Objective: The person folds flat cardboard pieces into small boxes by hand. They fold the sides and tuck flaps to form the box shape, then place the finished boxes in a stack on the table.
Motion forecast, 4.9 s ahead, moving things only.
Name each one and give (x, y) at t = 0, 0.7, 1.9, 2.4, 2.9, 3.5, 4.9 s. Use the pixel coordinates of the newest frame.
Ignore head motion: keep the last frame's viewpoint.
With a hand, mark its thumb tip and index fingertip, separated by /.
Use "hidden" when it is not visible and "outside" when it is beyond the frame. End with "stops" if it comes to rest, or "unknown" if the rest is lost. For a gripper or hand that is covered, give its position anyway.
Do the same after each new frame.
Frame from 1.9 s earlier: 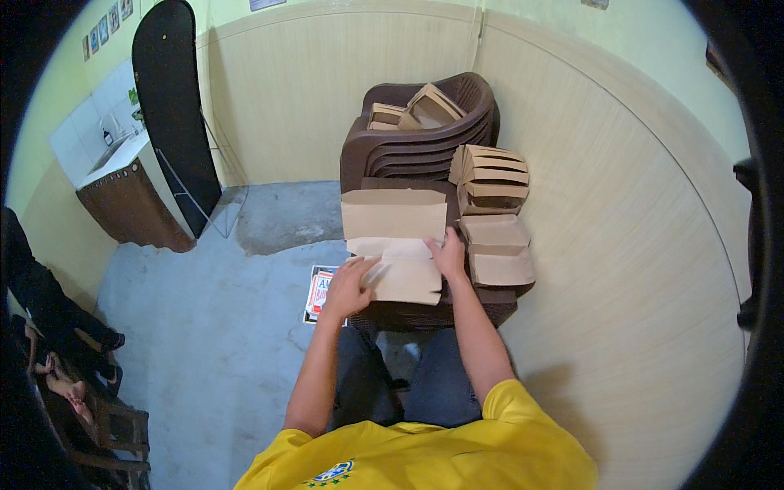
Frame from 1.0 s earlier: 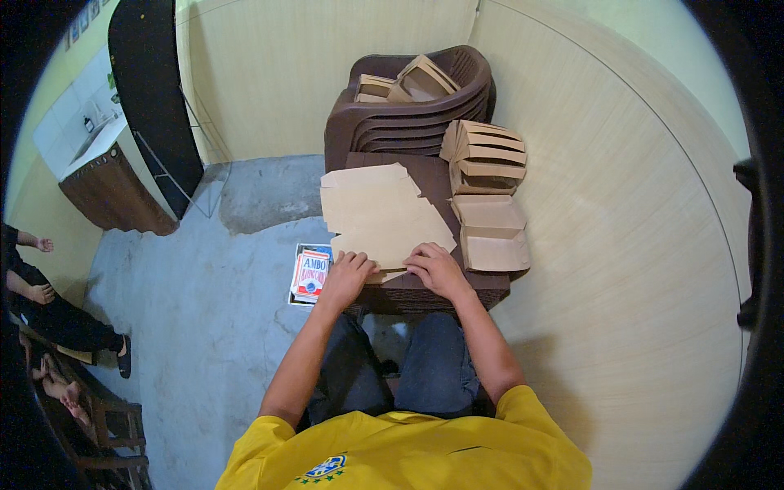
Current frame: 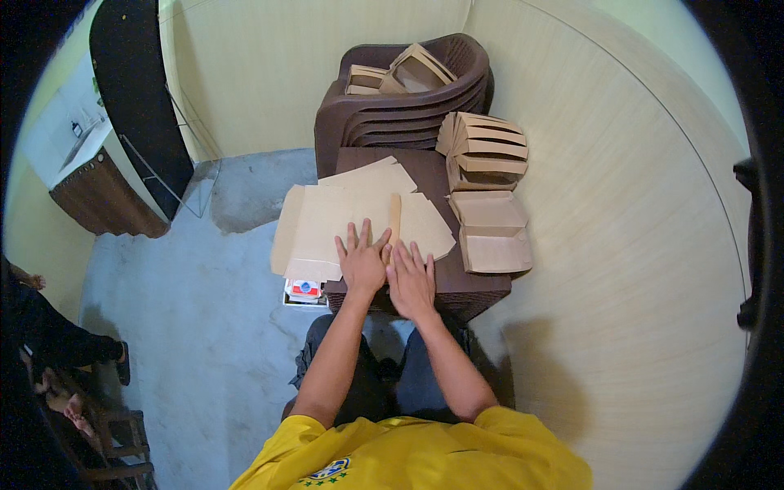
brown cardboard box blank: (337, 233) (338, 233) (365, 259) (366, 245) stops
left hand: (388, 248)/(387, 231) (393, 249)/(377, 227) (385, 287)/(378, 265) (384, 248)/(353, 230) (388, 272)/(389, 252) (399, 275)/(397, 255) (402, 282)/(386, 241)
right hand: (382, 269)/(399, 243) (397, 219)/(418, 203) (425, 255)/(437, 241) (412, 285)/(418, 268) (409, 277)/(417, 265) (389, 299)/(424, 259) (382, 282)/(419, 245)

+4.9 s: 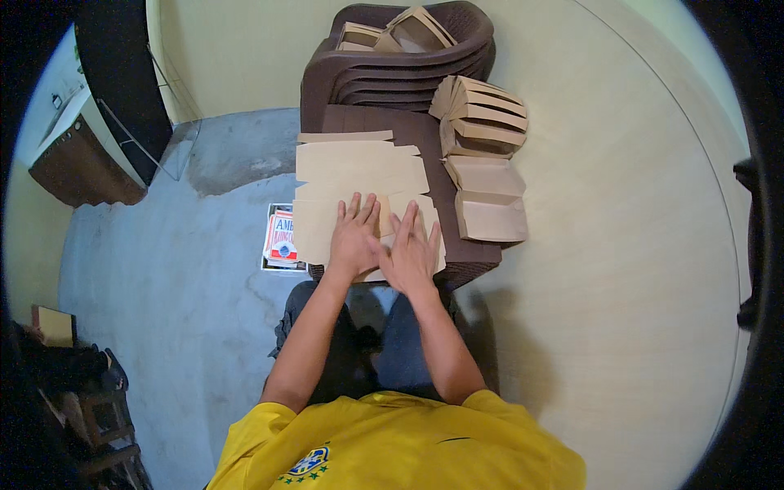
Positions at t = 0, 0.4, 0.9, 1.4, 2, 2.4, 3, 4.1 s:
left hand: (388, 244)/(373, 201) (388, 242)/(373, 196) (382, 205)/(382, 179) (378, 206)/(376, 189) (380, 184)/(372, 169) (383, 190)/(365, 154) (379, 190)/(375, 168) (382, 172)/(373, 148)
right hand: (368, 243)/(409, 206) (370, 239)/(401, 207) (405, 185)/(408, 181) (381, 209)/(398, 180) (398, 170)/(409, 156) (380, 172)/(381, 175) (374, 172)/(395, 151) (377, 150)/(380, 151)

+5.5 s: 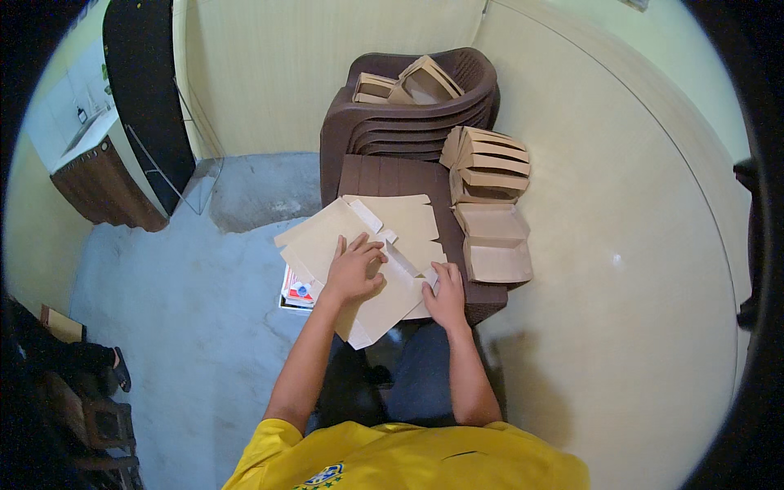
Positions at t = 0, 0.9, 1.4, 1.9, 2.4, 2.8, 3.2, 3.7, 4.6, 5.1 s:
brown cardboard box blank: (353, 269) (364, 269) (388, 295) (385, 299) (383, 303) (384, 303) (386, 300) (387, 292) stops
left hand: (377, 274)/(383, 260) (375, 250)/(362, 240) (413, 278)/(395, 243) (400, 258)/(397, 231) (399, 256)/(402, 235) (403, 256)/(400, 233) (411, 262)/(409, 236) (403, 247)/(400, 236) (408, 258)/(408, 242) (411, 259)/(409, 240)
right hand: (427, 283)/(436, 261) (434, 280)/(447, 260) (413, 251)/(427, 230) (401, 256)/(414, 223) (393, 249)/(422, 227) (399, 245)/(431, 226) (420, 264)/(439, 242) (406, 289)/(421, 251) (397, 278)/(425, 253) (414, 269)/(434, 249)

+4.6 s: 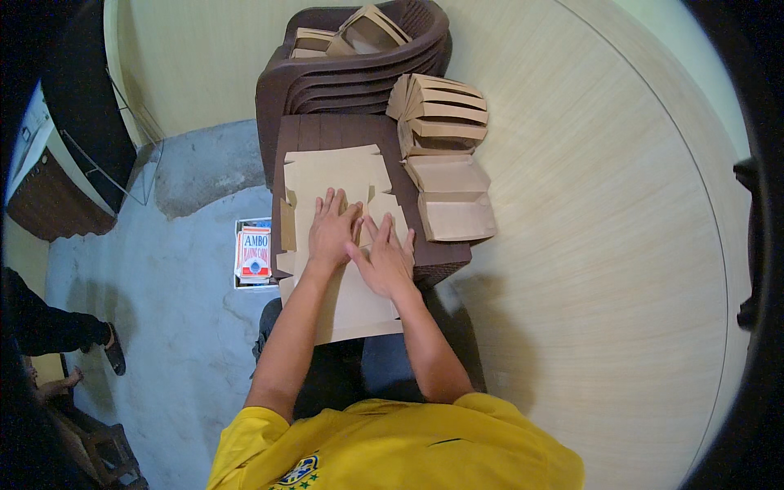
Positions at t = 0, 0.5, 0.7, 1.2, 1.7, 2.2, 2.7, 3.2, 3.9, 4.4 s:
brown cardboard box blank: (343, 261) (345, 261) (345, 260) (344, 268) (343, 250) (342, 246) (341, 223) (337, 209) stops
left hand: (358, 221)/(357, 204) (362, 222)/(358, 201) (370, 228)/(359, 201) (360, 251)/(352, 221) (363, 234)/(361, 213) (364, 236)/(359, 216) (367, 234)/(354, 211) (368, 217)/(345, 193) stops
right hand: (348, 245)/(377, 214) (366, 234)/(387, 209) (385, 258)/(401, 236) (384, 254)/(397, 243) (373, 259)/(377, 235) (369, 256)/(388, 217) (383, 253)/(399, 246) (371, 245)/(384, 211) (361, 255)/(384, 215) (365, 239)/(378, 207)

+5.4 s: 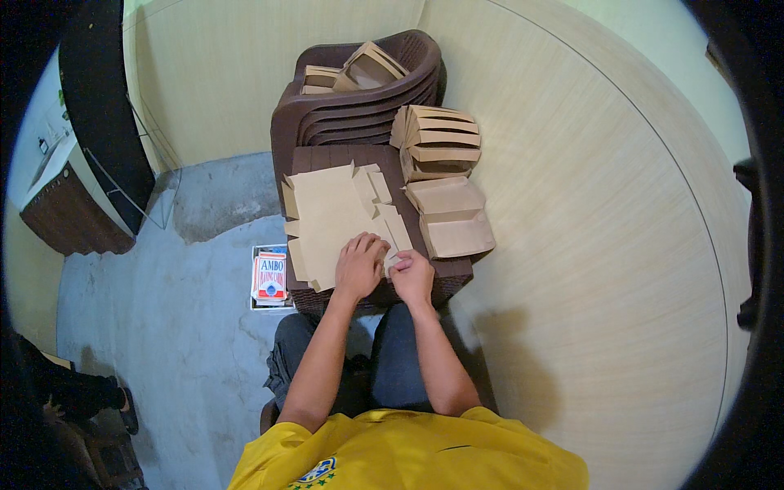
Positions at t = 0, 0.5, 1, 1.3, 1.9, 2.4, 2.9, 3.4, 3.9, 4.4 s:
brown cardboard box blank: (341, 224) (341, 224) (339, 224) (337, 223) (340, 227) (338, 260) (329, 226) (333, 220) (347, 218) (348, 216)
left hand: (378, 263)/(386, 247) (379, 262)/(387, 244) (378, 260)/(383, 248) (377, 261)/(384, 247) (378, 288)/(378, 266) (335, 262)/(320, 257) (367, 266)/(358, 242) (352, 275)/(351, 259) (351, 263)/(351, 259) (356, 266)/(357, 260)
right hand: (389, 267)/(399, 258) (391, 266)/(400, 257) (382, 296)/(400, 259) (379, 289)/(400, 246) (414, 270)/(423, 255) (390, 252)/(388, 239) (383, 265)/(388, 260) (368, 258)/(369, 254) (363, 266)/(369, 252) (363, 259)/(367, 253)

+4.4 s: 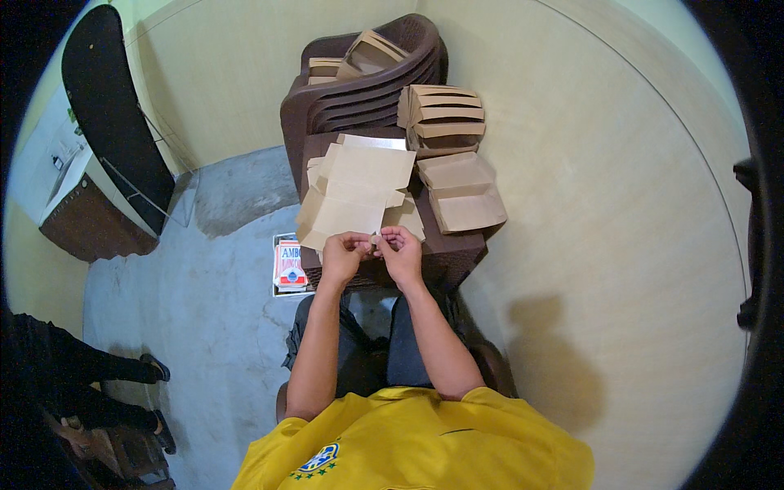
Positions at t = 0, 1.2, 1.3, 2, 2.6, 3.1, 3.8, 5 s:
brown cardboard box blank: (358, 196) (358, 201) (358, 200) (357, 230) (375, 261) (420, 272) (470, 262) (471, 268)
left hand: (368, 244)/(370, 239) (391, 251)/(390, 246) (392, 253)/(391, 248) (396, 267)/(392, 257) (434, 230)/(427, 237) (452, 244)/(447, 247) (483, 255)/(483, 248) (492, 263)/(495, 253)
right hand: (375, 237)/(379, 232) (400, 254)/(403, 249) (400, 253)/(404, 248) (418, 248)/(423, 238) (432, 251)/(435, 242) (456, 261)/(463, 248) (502, 260)/(513, 246) (500, 269)/(510, 259)

